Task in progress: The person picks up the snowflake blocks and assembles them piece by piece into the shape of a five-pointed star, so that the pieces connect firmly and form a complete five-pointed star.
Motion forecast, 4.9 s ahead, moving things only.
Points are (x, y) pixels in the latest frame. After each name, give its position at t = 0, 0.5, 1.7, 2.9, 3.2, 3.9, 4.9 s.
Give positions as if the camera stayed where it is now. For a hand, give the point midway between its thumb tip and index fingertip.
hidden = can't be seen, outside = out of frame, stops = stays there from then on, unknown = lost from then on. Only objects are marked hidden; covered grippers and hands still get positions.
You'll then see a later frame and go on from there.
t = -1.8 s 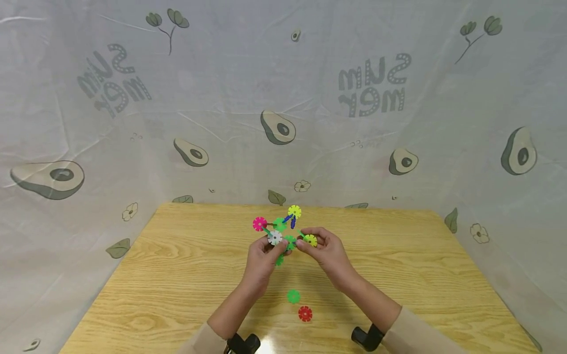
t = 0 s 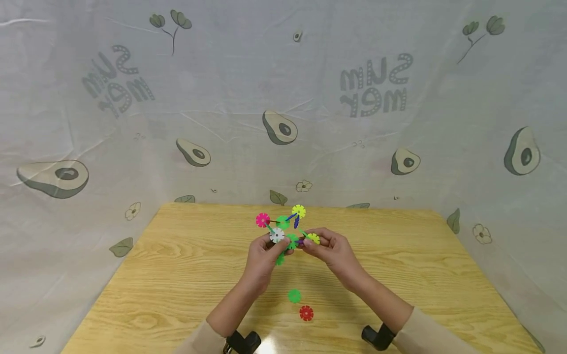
red snowflake block: (307, 313) (307, 313) (307, 313) (307, 313) (307, 313) (304, 311) (306, 261)
right hand: (308, 238) (310, 248) (303, 245) (308, 257) (310, 307) (309, 314) (308, 263)

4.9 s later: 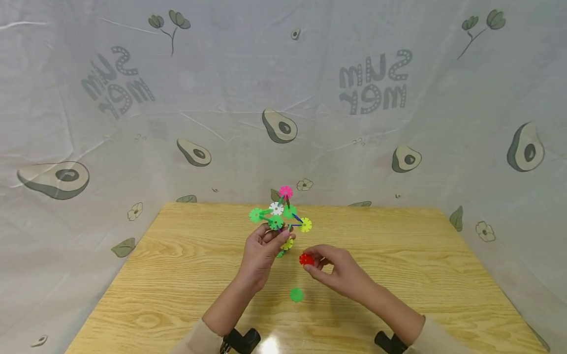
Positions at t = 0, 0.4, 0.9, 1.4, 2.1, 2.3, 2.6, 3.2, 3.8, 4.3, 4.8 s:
multicolored snowflake block star assembly: (283, 217) (286, 218) (287, 219) (288, 220) (288, 221) (286, 218) (283, 217) (273, 213) stops
red snowflake block: (307, 260) (306, 228) (300, 225) (298, 227) (298, 231) (295, 226) (292, 225) (279, 219) stops
left hand: (291, 230) (293, 231) (294, 232) (296, 234) (295, 234) (295, 232) (291, 230) (279, 225) stops
right hand: (309, 262) (307, 232) (303, 230) (302, 232) (301, 235) (300, 231) (300, 227) (306, 231) (294, 257) (290, 253) (285, 248)

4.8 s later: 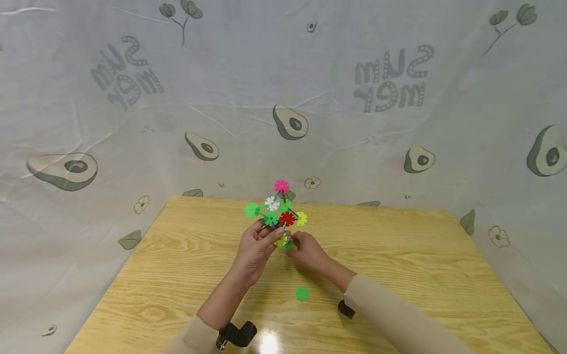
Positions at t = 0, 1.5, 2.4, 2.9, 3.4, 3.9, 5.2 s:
multicolored snowflake block star assembly: (278, 212) (277, 212) (281, 213) (284, 214) (289, 217) (288, 218) (288, 222)
red snowflake block: (287, 218) (286, 221) (290, 221) (294, 223) (299, 227) (299, 228) (296, 235)
small green and blue snowflake block cluster: (287, 245) (295, 239) (304, 235) (318, 231) (321, 223) (320, 225) (316, 230)
left hand: (286, 225) (286, 226) (290, 226) (294, 228) (298, 232) stops
right hand: (292, 247) (294, 242) (308, 235) (322, 229) (320, 222) (319, 223) (313, 230)

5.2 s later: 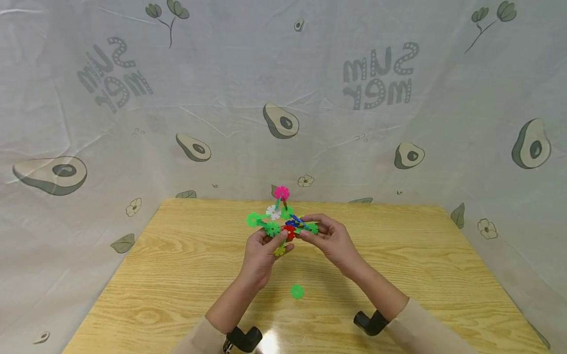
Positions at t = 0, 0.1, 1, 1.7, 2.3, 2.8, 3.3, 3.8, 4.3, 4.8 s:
multicolored snowflake block star assembly: (280, 220) (281, 220) (278, 220) (283, 222) (283, 221) (283, 219) (287, 215) stops
red snowflake block: (289, 233) (290, 233) (284, 232) (289, 236) (286, 232) (286, 230) (287, 225) stops
small green and blue snowflake block cluster: (307, 227) (307, 227) (302, 227) (308, 232) (306, 232) (304, 234) (304, 236) (297, 236) stops
right hand: (306, 227) (306, 229) (314, 218) (306, 225) (306, 224) (307, 220) (308, 220) (304, 221) (306, 222) (308, 222)

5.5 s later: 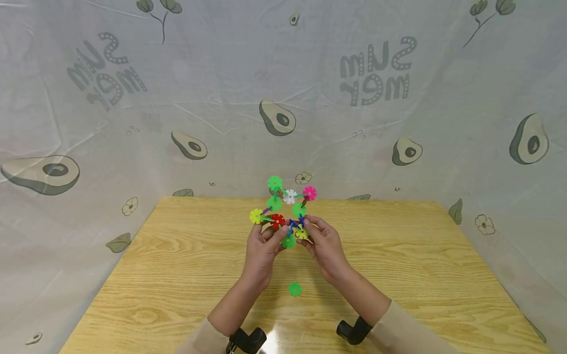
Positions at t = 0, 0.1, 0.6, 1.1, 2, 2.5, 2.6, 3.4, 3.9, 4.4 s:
green snowflake block: (295, 289) (295, 289) (295, 289) (295, 289) (294, 296) (306, 270) (309, 261) (300, 228) stops
left hand: (287, 220) (286, 220) (286, 220) (285, 220) (286, 223) (284, 222) (284, 223) (289, 228) (291, 228) (294, 229)
right hand: (307, 221) (307, 221) (311, 221) (300, 279) (297, 293) (311, 270) (313, 261) (304, 231) stops

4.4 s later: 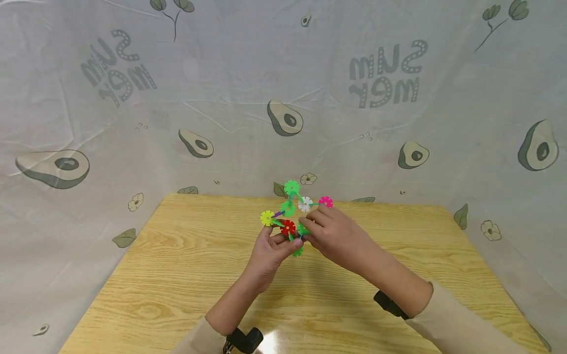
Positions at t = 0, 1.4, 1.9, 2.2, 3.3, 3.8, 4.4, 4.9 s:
multicolored snowflake block star assembly: (297, 218) (299, 221) (300, 221) (297, 213) (295, 210) stops
red snowflake block: (288, 228) (289, 230) (290, 231) (288, 223) (285, 219) stops
green snowflake block: (303, 229) (301, 234) (300, 234) (298, 227) (298, 223) (295, 221) stops
right hand: (310, 231) (314, 232) (313, 232) (313, 226) (309, 223) (306, 222) (328, 214) (314, 224)

